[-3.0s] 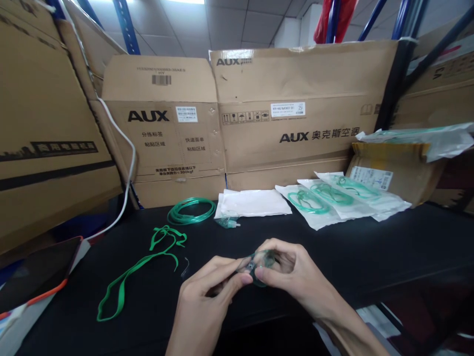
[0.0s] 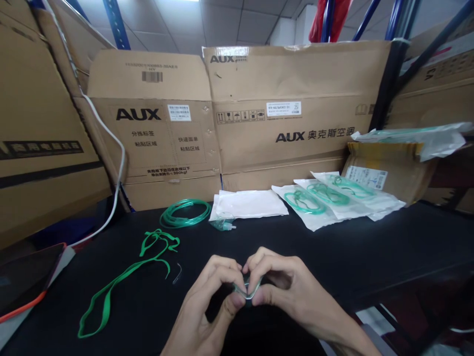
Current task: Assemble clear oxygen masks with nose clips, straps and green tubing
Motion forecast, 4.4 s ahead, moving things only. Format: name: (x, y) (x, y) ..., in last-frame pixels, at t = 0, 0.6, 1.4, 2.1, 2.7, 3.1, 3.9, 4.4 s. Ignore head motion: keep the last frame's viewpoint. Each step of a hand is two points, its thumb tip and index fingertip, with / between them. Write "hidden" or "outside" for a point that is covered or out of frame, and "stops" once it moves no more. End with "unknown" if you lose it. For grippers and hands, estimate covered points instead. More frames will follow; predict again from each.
clear green oxygen mask with nose clip: (249, 288) (249, 302) (250, 300) (261, 268) (271, 261) (279, 265) (284, 253) (282, 248)
green elastic strap: (117, 282) (117, 282) (117, 282) (117, 282) (109, 292) (103, 301) (221, 287) (208, 310)
left hand: (244, 290)/(246, 303) (238, 289)/(248, 304) (244, 300)/(247, 306) (258, 261)/(257, 270) (192, 238)/(195, 245) (150, 243)/(145, 247) (232, 260)/(239, 253) (251, 263)/(254, 273)
right hand: (247, 304)/(249, 300) (258, 293)/(255, 301) (256, 286)/(254, 293) (259, 251)/(261, 255) (270, 270)/(256, 247) (276, 276)/(266, 250) (285, 262)/(274, 238) (283, 256)/(273, 231)

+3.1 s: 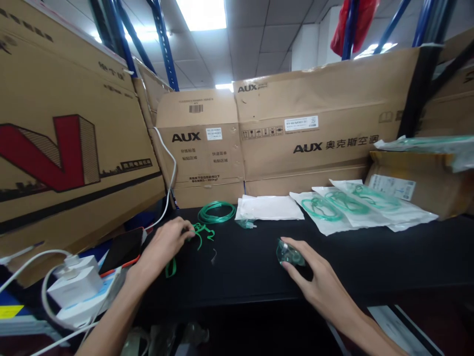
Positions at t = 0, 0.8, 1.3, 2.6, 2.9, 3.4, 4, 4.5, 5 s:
clear green oxygen mask with nose clip: (290, 254) (295, 247) (293, 243) (291, 240) (292, 240) (289, 242) (284, 245) stops
green elastic strap: (172, 263) (246, 266) (238, 278) (233, 288) (234, 287) (232, 286) (232, 288) (235, 281) (238, 284)
left hand: (196, 230)/(193, 233) (253, 249)/(259, 244) (268, 252)/(271, 260) (282, 243)/(283, 248) (281, 243)/(283, 248) (284, 247)/(287, 253) (287, 248)/(290, 262) (285, 251)/(288, 263) (287, 252)/(288, 264)
right hand: (287, 262)/(280, 242) (295, 254)/(287, 234) (294, 249)/(286, 229) (288, 243)/(286, 231) (290, 242)/(288, 229) (285, 250)/(284, 230) (288, 249)/(286, 256) (293, 241)/(293, 251) (286, 248)/(290, 256)

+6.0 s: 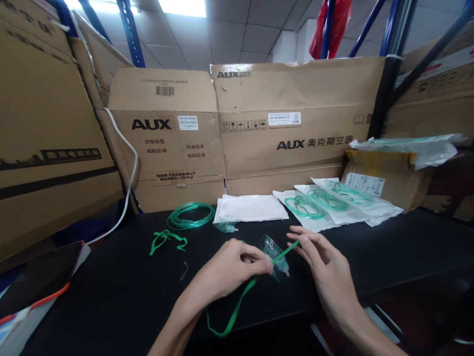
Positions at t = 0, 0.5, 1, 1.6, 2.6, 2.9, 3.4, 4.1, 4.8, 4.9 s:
clear green oxygen mask with nose clip: (275, 255) (274, 249) (274, 249) (274, 251) (275, 248) (274, 248) (273, 251) (278, 263) (280, 273) (281, 273)
green elastic strap: (237, 307) (239, 306) (241, 302) (236, 282) (237, 282) (237, 282) (234, 285) (267, 273) (272, 280) (273, 279)
left hand: (272, 264)/(275, 277) (271, 265)/(272, 267) (232, 252)/(231, 250) (238, 249)/(240, 255) (251, 247)/(252, 255) (251, 246)/(250, 252) (251, 248)/(252, 252) (255, 254)/(261, 256) (261, 262)/(263, 267) (263, 264)/(265, 268)
right hand: (299, 235)/(292, 238) (274, 254)/(271, 238) (273, 256)/(271, 245) (273, 257)/(269, 246) (277, 252)/(274, 244) (277, 254)/(273, 245) (275, 257)/(272, 247) (284, 250)/(276, 251) (277, 260)/(271, 263) (276, 260)/(273, 265)

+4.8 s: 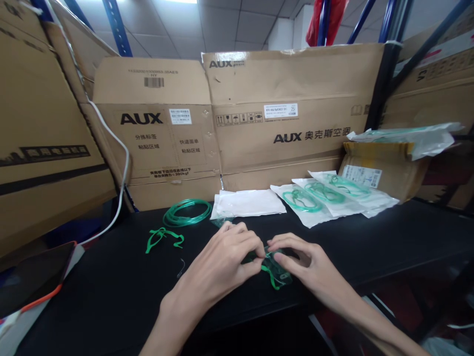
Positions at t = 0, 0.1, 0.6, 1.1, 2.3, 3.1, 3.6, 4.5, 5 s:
clear green oxygen mask with nose clip: (278, 267) (279, 267) (282, 256) (279, 255) (272, 240) (261, 235) (284, 239) (279, 249) (282, 244)
green elastic strap: (269, 274) (271, 274) (248, 252) (251, 254) (265, 246) (249, 248) (265, 264) (250, 262) (235, 245)
left hand: (258, 257)/(260, 262) (260, 259)/(262, 263) (242, 251)/(247, 251) (259, 255)/(267, 233) (264, 250)/(267, 243) (253, 245)/(256, 240) (266, 252)/(267, 246) (247, 238)/(246, 245) (210, 236)/(212, 237)
right hand: (274, 255)/(268, 257) (273, 254)/(271, 259) (279, 245)/(278, 252) (279, 249)/(277, 253) (294, 243)/(290, 246) (296, 247)/(290, 241) (278, 247)/(279, 223) (276, 260)/(269, 234) (276, 255)/(276, 233)

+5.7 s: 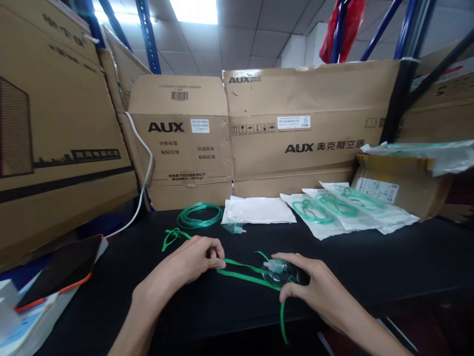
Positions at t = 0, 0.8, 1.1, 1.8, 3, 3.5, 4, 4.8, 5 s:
clear green oxygen mask with nose clip: (281, 272) (286, 270) (284, 270) (287, 269) (287, 271) (287, 271) (291, 269) (308, 244) (271, 284)
green elastic strap: (241, 272) (250, 262) (250, 259) (252, 260) (251, 263) (251, 262) (253, 262) (283, 266) (291, 267)
coil of green tubing: (200, 215) (200, 215) (207, 213) (207, 212) hidden (201, 194) (222, 163) (263, 276) (263, 271)
left hand: (224, 264)/(221, 264) (199, 205)/(197, 201) (207, 221)/(207, 217) (202, 219)/(202, 216) unknown
right hand: (282, 292)/(270, 264) (275, 278)/(272, 261) (275, 281)/(271, 261) (275, 279)/(273, 258) (275, 281)/(272, 259) (275, 281)/(271, 260) (280, 275)/(276, 256) (300, 252)/(300, 227) (269, 298)/(263, 269)

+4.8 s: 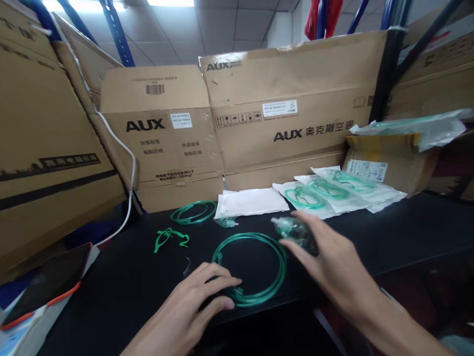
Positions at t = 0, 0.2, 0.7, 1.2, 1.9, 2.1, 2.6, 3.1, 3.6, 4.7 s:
clear green oxygen mask with nose clip: (295, 231) (261, 274) (273, 280) (276, 276) (277, 279) (278, 279) (280, 282) (279, 276) (280, 281) (270, 266)
green elastic strap: (272, 255) (280, 255) (273, 250) (272, 250) (270, 250) (270, 252) (269, 254) (271, 253) (271, 257) (253, 273)
left hand: (234, 301)/(246, 284) (242, 295)/(255, 286) (244, 289)/(254, 283) (246, 276)/(253, 276) (245, 281)/(256, 276) (246, 281)/(255, 280) (249, 282)/(260, 284) (247, 283)/(257, 273) (246, 283)/(255, 283) (243, 277)/(247, 279)
right hand: (287, 241)/(286, 216) (260, 288)/(252, 260) (274, 289)/(261, 270) (276, 288)/(267, 266) (274, 295)/(266, 268) (274, 291)/(270, 269) (272, 294)/(268, 272) (271, 282)/(267, 265) (269, 288)/(269, 276) (262, 276)/(258, 264)

